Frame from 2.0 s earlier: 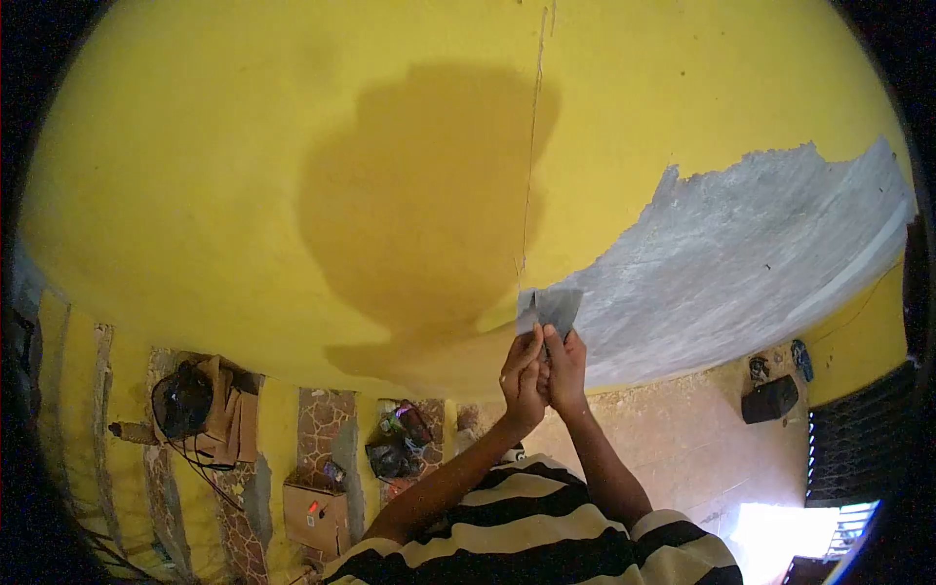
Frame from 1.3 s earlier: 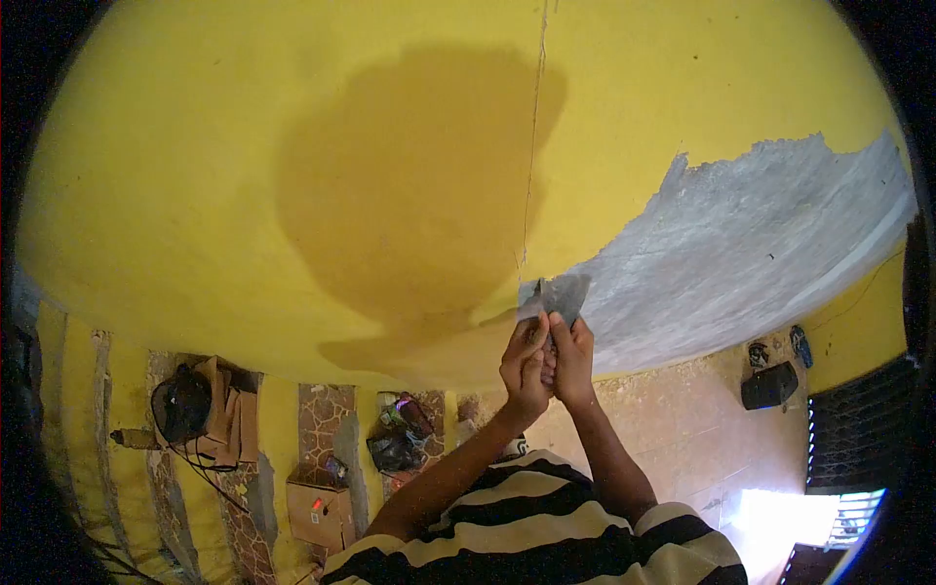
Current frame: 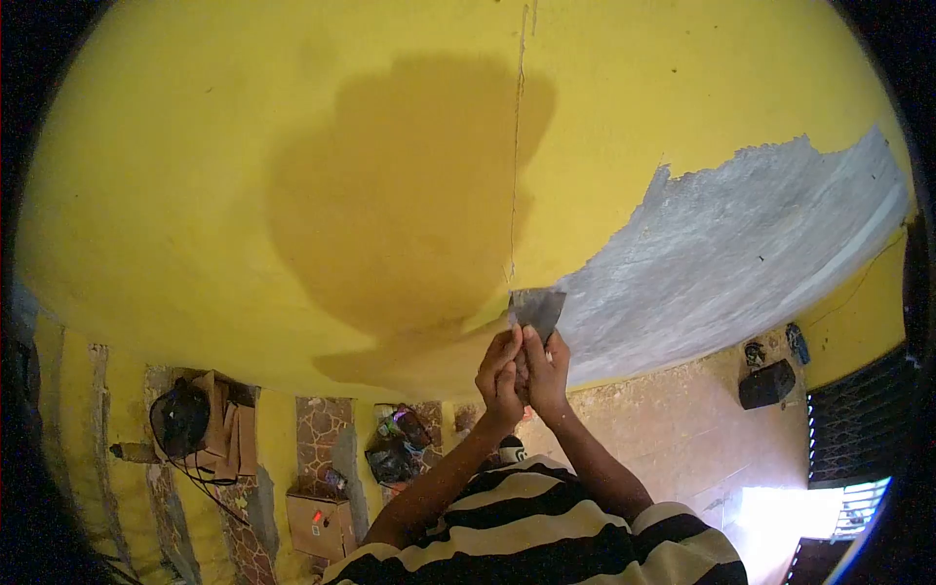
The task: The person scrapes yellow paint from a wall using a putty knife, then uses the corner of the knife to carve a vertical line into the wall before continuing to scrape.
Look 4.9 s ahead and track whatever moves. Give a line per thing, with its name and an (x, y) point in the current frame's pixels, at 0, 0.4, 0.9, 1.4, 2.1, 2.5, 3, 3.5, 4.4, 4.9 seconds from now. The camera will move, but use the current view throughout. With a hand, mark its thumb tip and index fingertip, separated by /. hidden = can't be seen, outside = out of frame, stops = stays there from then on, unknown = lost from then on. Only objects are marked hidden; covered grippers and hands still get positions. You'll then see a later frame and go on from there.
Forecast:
metal putty knife: (532, 325) (534, 325) (532, 327) (535, 324) (532, 322) (539, 302) (539, 305) (533, 326) (535, 309) (540, 330)
right hand: (526, 333)/(520, 335) (529, 327)/(525, 337) (529, 331)/(525, 340) (533, 333)/(527, 342) (524, 333)/(518, 338) (529, 316)/(520, 324) (531, 315)/(522, 323) (527, 328)/(520, 336) (533, 317)/(527, 331) (536, 337)/(533, 351)

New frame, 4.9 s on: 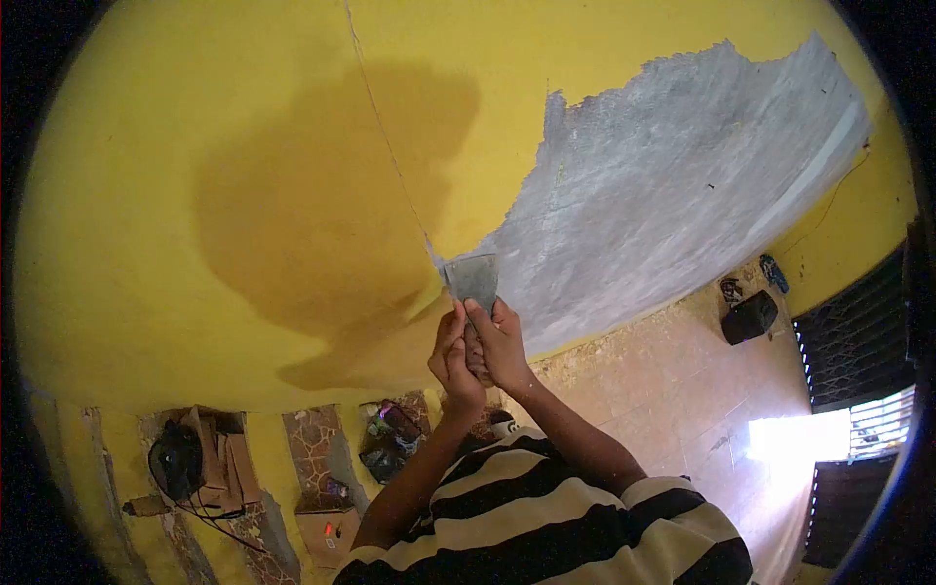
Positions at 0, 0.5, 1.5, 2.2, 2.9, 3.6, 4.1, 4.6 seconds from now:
metal putty knife: (475, 297) (476, 303) (466, 293) (462, 278) (479, 287) (480, 298) (466, 280) (464, 269)
left hand: (457, 337)/(459, 305) (454, 339)/(457, 309) (446, 336)/(448, 303) (439, 325)/(441, 289) (460, 329)/(462, 299) (463, 334)/(460, 301) (446, 327)/(448, 291) (440, 320)/(442, 281)
right hand: (472, 304)/(472, 320) (472, 305)/(472, 321) (462, 301)/(461, 316) (458, 289)/(458, 306) (477, 295)/(475, 311) (476, 298)/(476, 313) (464, 290)/(461, 304) (458, 281)/(455, 297)

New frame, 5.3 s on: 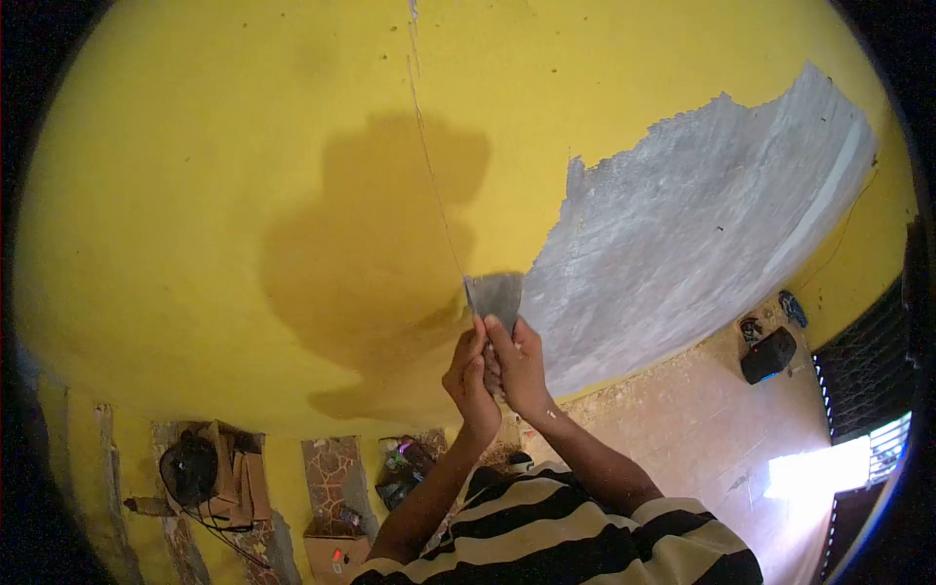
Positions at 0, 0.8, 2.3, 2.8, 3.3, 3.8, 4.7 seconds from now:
metal putty knife: (496, 314) (512, 327) (512, 322) (511, 319) (512, 318) (519, 327) (517, 326)
left hand: (475, 351)/(476, 320) (494, 361)/(493, 332) (510, 357)/(496, 331) (509, 357)/(494, 329) (511, 349)/(497, 322) (518, 355)/(505, 329) (515, 356)/(504, 332)
right hand: (491, 317)/(488, 330) (508, 331)/(504, 341) (508, 332)/(504, 343) (506, 329)/(508, 345) (508, 323)/(509, 337) (516, 332)/(514, 344) (512, 331)/(511, 343)

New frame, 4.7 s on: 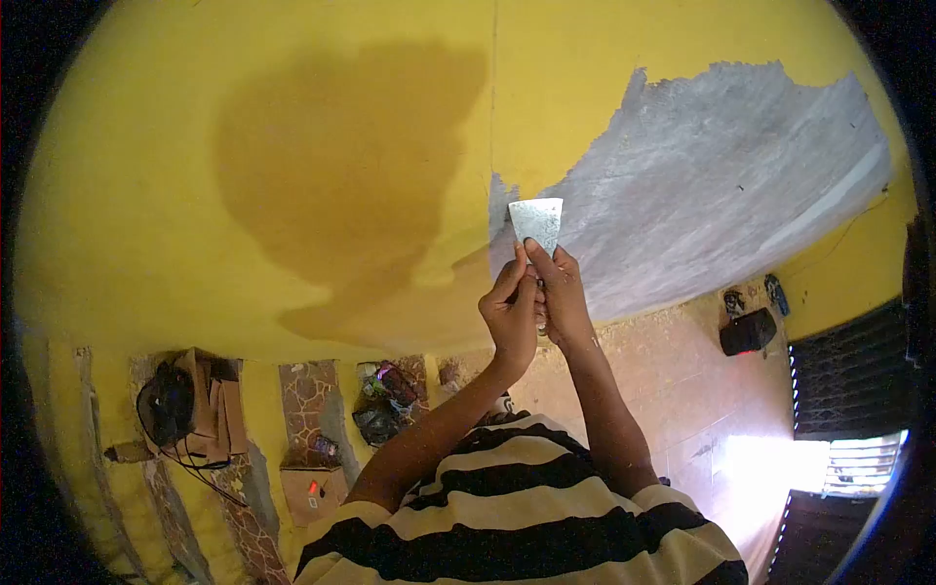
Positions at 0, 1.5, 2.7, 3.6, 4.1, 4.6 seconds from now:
metal putty knife: (537, 241) (545, 208) (543, 222) (539, 237) (540, 250) (547, 246)
left hand: (530, 276)/(521, 247) (527, 246)/(519, 213) (528, 254)/(528, 229) (531, 267)/(530, 241) (527, 270)/(526, 248) (534, 268)/(533, 242)
right hand: (534, 245)/(530, 259) (540, 213)/(531, 229) (539, 227)/(533, 247) (536, 240)/(536, 255) (533, 248)/(532, 264) (540, 243)/(540, 259)

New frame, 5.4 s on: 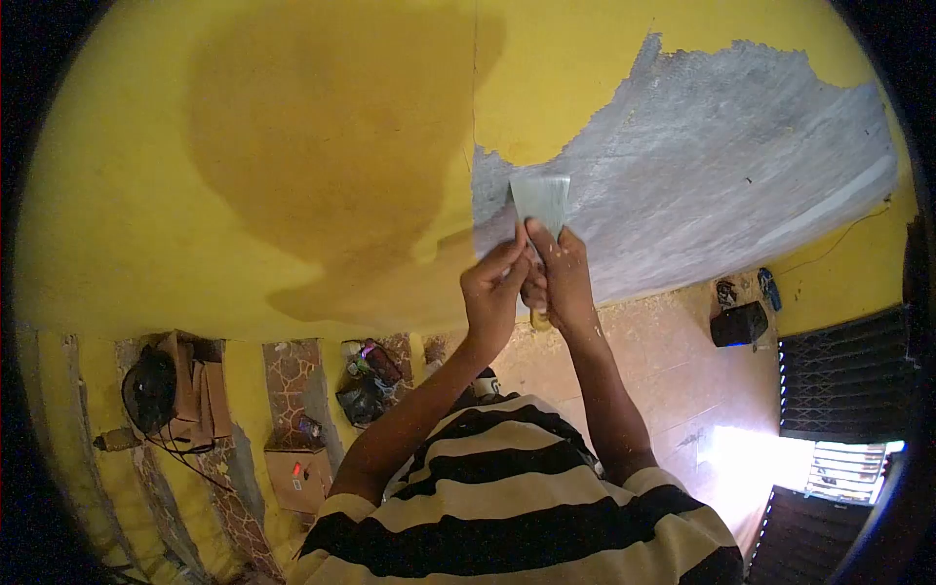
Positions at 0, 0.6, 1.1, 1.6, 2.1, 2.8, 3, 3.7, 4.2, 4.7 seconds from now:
metal putty knife: (540, 222) (537, 195) (521, 230) (521, 235) (520, 223) (522, 211) (528, 201) (528, 210) (528, 213) (524, 217)
left hand: (528, 255)/(525, 224) (518, 235)/(517, 203) (505, 257)/(507, 231) (488, 251)/(492, 220) (511, 209)/(543, 218) (513, 206)/(543, 214) (510, 193)/(545, 201) (517, 199)/(549, 206) stops
right hand: (537, 221)/(535, 242) (533, 197)/(527, 220) (517, 229)/(512, 247) (524, 231)/(509, 234) (522, 227)/(508, 223) (520, 218)/(507, 221) (531, 208)/(517, 212) (532, 211)/(516, 217) (529, 218)/(515, 223) (529, 216)/(515, 227)

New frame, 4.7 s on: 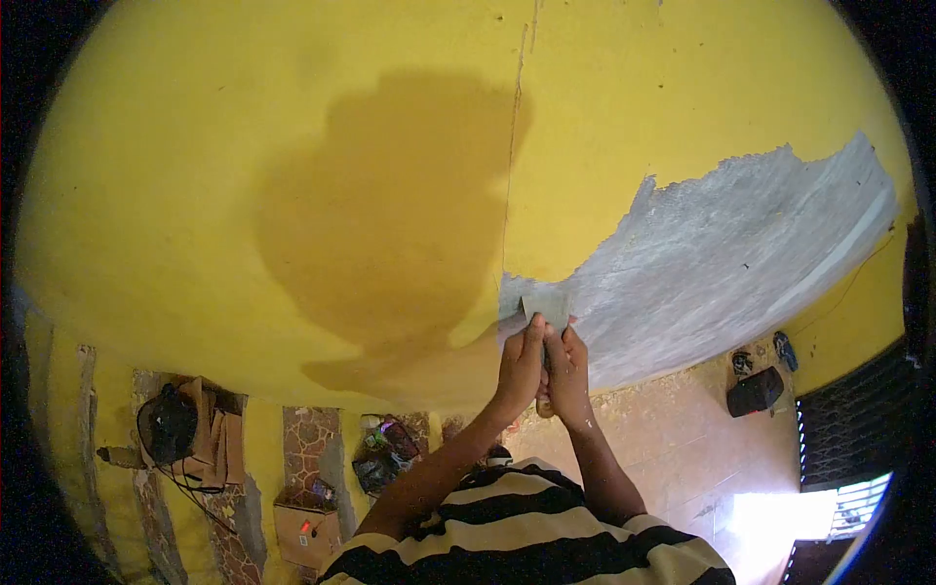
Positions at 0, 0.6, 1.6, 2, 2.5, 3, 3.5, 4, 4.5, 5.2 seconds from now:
metal putty knife: (546, 325) (545, 322) (549, 316) (554, 313) (558, 313) (557, 315) (555, 315) (556, 314) (552, 323) (568, 314)
left hand: (538, 314)/(564, 318) (535, 317)/(562, 326) (541, 302)/(567, 317) (548, 304)/(568, 318) (551, 305)/(577, 309) (550, 305)/(574, 313) (552, 299)/(575, 309) (552, 301)/(572, 316) (549, 304)/(570, 309) (564, 294)/(588, 308)
right hand: (549, 325)/(537, 333) (547, 328)/(535, 329) (555, 315)/(542, 316) (561, 314)/(549, 317) (561, 318)/(547, 324) (560, 320)/(545, 324) (561, 315)/(546, 325) (560, 316)/(546, 324) (557, 320)/(544, 323) (573, 311)/(557, 316)

